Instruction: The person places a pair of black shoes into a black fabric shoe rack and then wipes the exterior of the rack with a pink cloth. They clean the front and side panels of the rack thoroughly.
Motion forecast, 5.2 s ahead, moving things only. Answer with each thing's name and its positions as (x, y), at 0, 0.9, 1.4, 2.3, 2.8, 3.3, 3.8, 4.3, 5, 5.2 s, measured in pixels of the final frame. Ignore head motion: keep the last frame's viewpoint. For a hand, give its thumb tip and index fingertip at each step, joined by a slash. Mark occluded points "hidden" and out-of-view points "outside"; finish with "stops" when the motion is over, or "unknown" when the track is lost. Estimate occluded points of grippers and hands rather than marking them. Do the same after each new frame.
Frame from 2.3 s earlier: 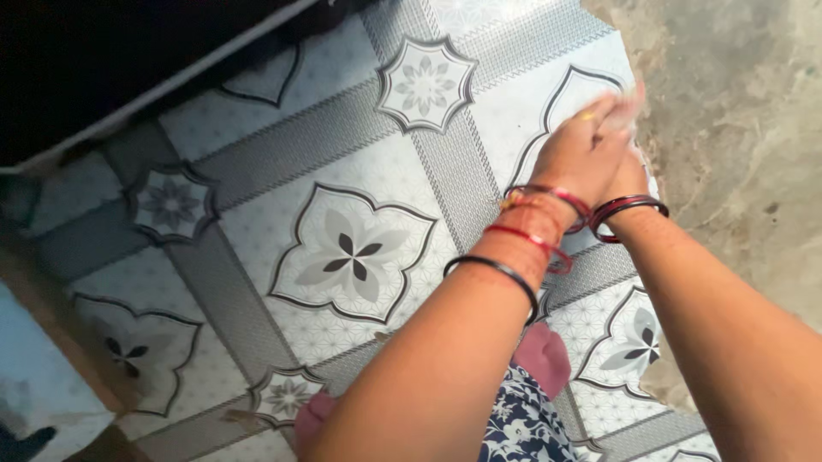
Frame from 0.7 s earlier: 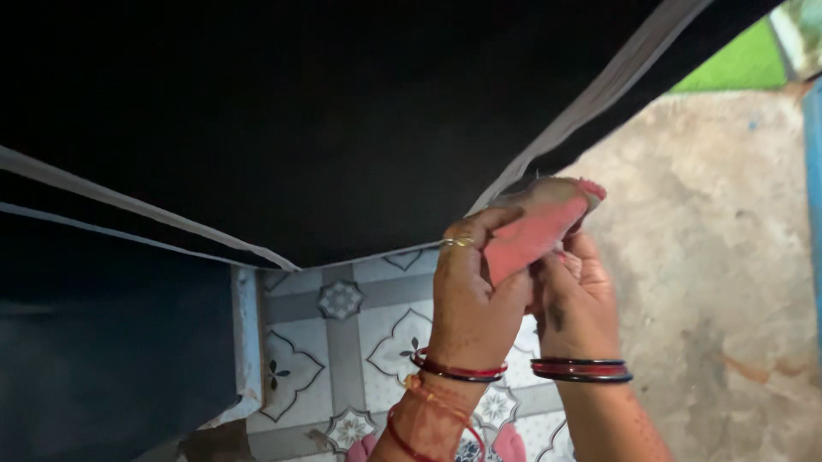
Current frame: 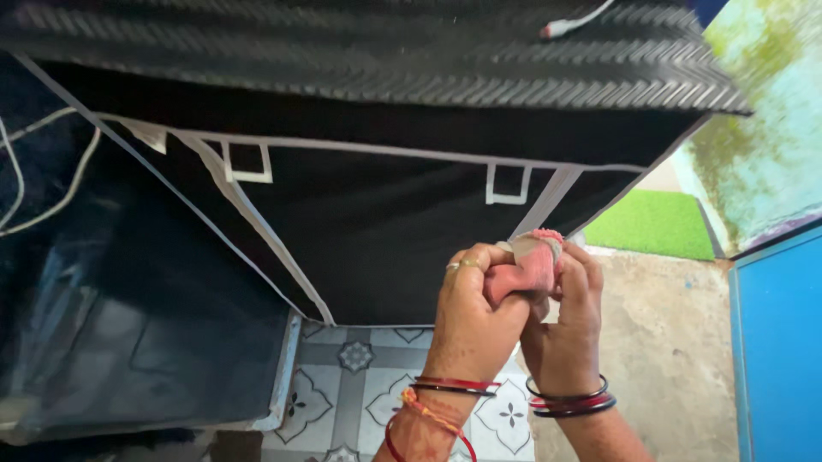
pink cloth: (527, 269) (521, 125) (470, 140) (219, 130) (257, 105) (122, 94) outside outside outside (105, 98)
left hand: (526, 284)/(513, 258) (355, 165)/(341, 112) (328, 129)/(309, 94) (223, 125)/(195, 131) (269, 111)/(252, 89) (180, 84)/(139, 66) outside (33, 117)/outside outside (132, 125)/(93, 95)
right hand: (522, 287)/(547, 248) (496, 110)/(531, 111) (481, 143)/(496, 121) (350, 129)/(336, 90) (361, 41)/(351, 1) (248, 21)/outside (97, 157)/outside (100, 187)/outside (78, 180)/(28, 151) (84, 188)/(53, 161)

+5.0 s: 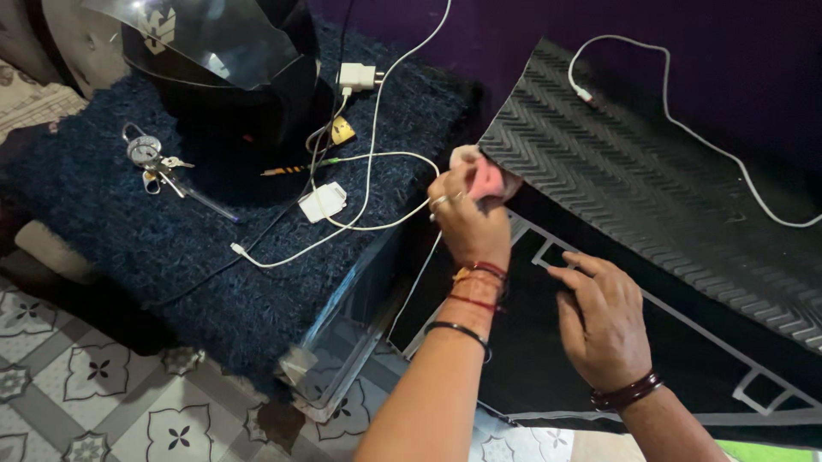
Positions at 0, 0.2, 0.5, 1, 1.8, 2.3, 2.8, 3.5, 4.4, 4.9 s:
pink cloth: (483, 178) (537, 216) (527, 224) (603, 305) (555, 297) (528, 268) (522, 261) (609, 285) (591, 273) (640, 309)
left hand: (484, 193)/(466, 165) (543, 241)/(529, 210) (526, 244)/(518, 210) (590, 310)/(586, 292) (551, 290)/(551, 289) (523, 291)/(506, 262) (523, 272)/(516, 259) (579, 302)/(575, 271) (562, 312)/(548, 268) (606, 335)/(593, 299)
right hand: (565, 300)/(557, 274) (565, 306)/(569, 288) (577, 332)/(584, 306) (606, 383)/(613, 351) (635, 408)/(641, 371) (634, 408)/(639, 370) (623, 391)/(627, 356) (582, 322)/(600, 288) (569, 316)/(571, 278) (619, 336)/(641, 309)

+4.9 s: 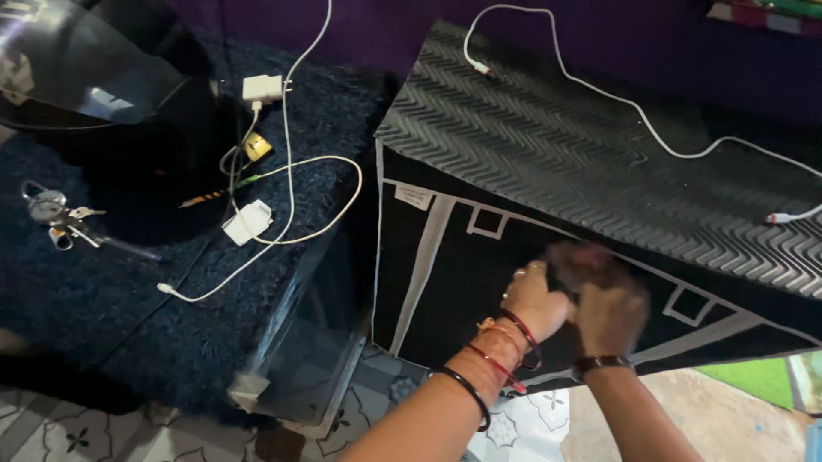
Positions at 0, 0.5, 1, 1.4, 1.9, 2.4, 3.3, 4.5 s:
pink cloth: (584, 266) (555, 246) (735, 320) (761, 333) (775, 350) outside (584, 286) (472, 259)
left hand: (555, 299)/(541, 265) (547, 279)/(532, 261) (644, 320)/(637, 284) (678, 327)/(657, 293) (679, 331)/(663, 305) (697, 364)/(680, 336) (578, 329)/(561, 299) (453, 283)/(443, 263)
right hand: (571, 295)/(586, 265) (536, 293)/(547, 259) (683, 353)/(717, 325) (724, 352)/(755, 329) (717, 367)/(757, 343) (757, 373)/(806, 350) (574, 325)/(582, 298) (478, 293)/(487, 258)

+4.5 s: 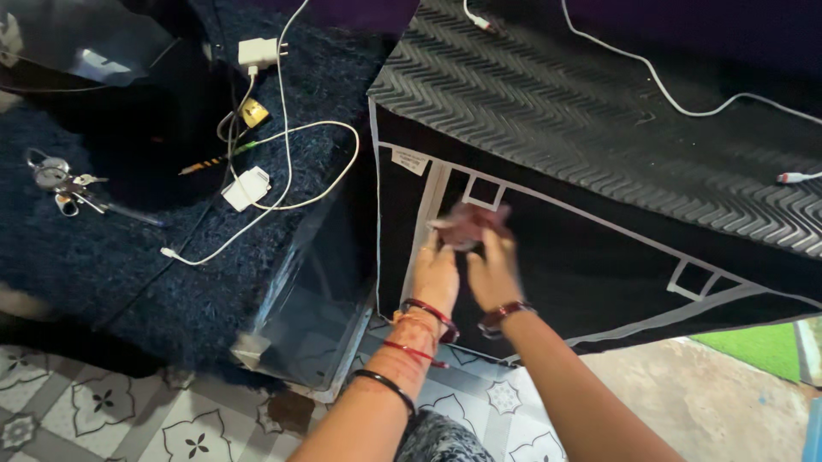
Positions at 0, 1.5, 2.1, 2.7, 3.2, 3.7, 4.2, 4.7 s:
pink cloth: (467, 225) (641, 320) (395, 227) (618, 313) (402, 227) (484, 265) (394, 192) (374, 206)
left hand: (448, 248)/(438, 229) (494, 261)/(486, 243) (386, 243)/(386, 238) (484, 265)/(478, 248) (395, 253)/(390, 236) (436, 249)/(429, 239) (380, 257)/(371, 248) (374, 267)/(368, 258)
right hand: (473, 258)/(483, 223) (636, 316)/(632, 313) (409, 253)/(407, 229) (593, 301)/(599, 286) (422, 255)/(423, 228) (485, 286)/(494, 264) (398, 238)/(393, 194) (391, 241)/(392, 210)

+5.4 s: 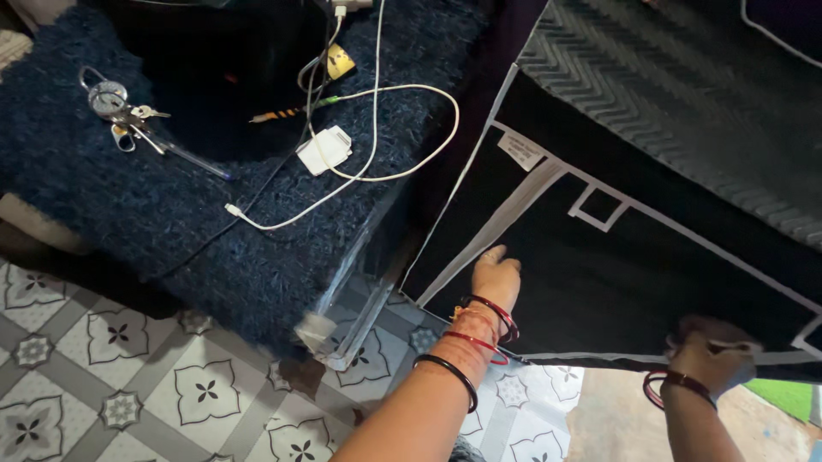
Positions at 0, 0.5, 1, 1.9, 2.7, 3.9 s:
pink cloth: (714, 339) (552, 227) (806, 369) (803, 354) (728, 357) (762, 360)
left hand: (516, 261)/(505, 245) (508, 270)/(498, 255) (577, 283)/(568, 266) (682, 317)/(670, 299) (721, 344)/(705, 322) (732, 352)/(729, 335)
right hand: (690, 323)/(697, 318) (573, 223)/(573, 218) (696, 280)/(694, 273) (818, 358)/outside (738, 362)/(737, 354) (786, 394)/(798, 370)

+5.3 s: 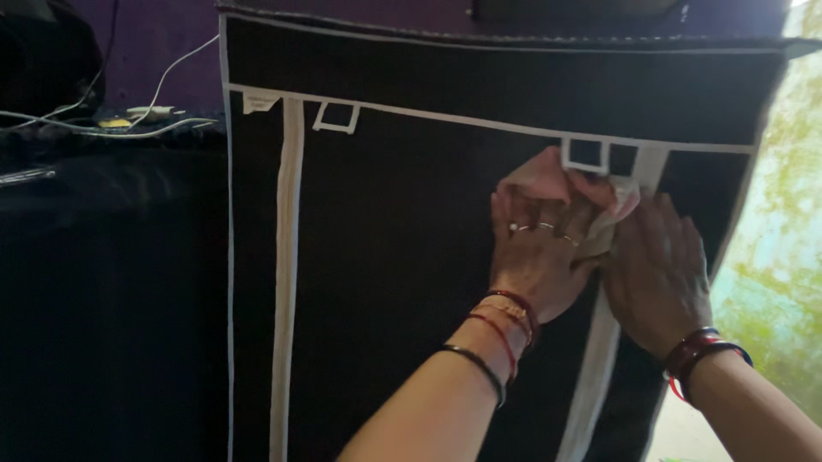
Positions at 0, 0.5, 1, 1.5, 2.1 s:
pink cloth: (568, 193) (645, 193) (640, 268) (639, 324) (550, 298)
left hand: (600, 260)/(599, 191) (642, 252)/(665, 197) (637, 287)/(670, 270) (655, 349)/(668, 319) (560, 320)/(573, 288)
right hand: (606, 259)/(620, 203) (655, 259)/(694, 205) (692, 275)/(727, 206) (662, 293)/(677, 231) (572, 313)/(577, 256)

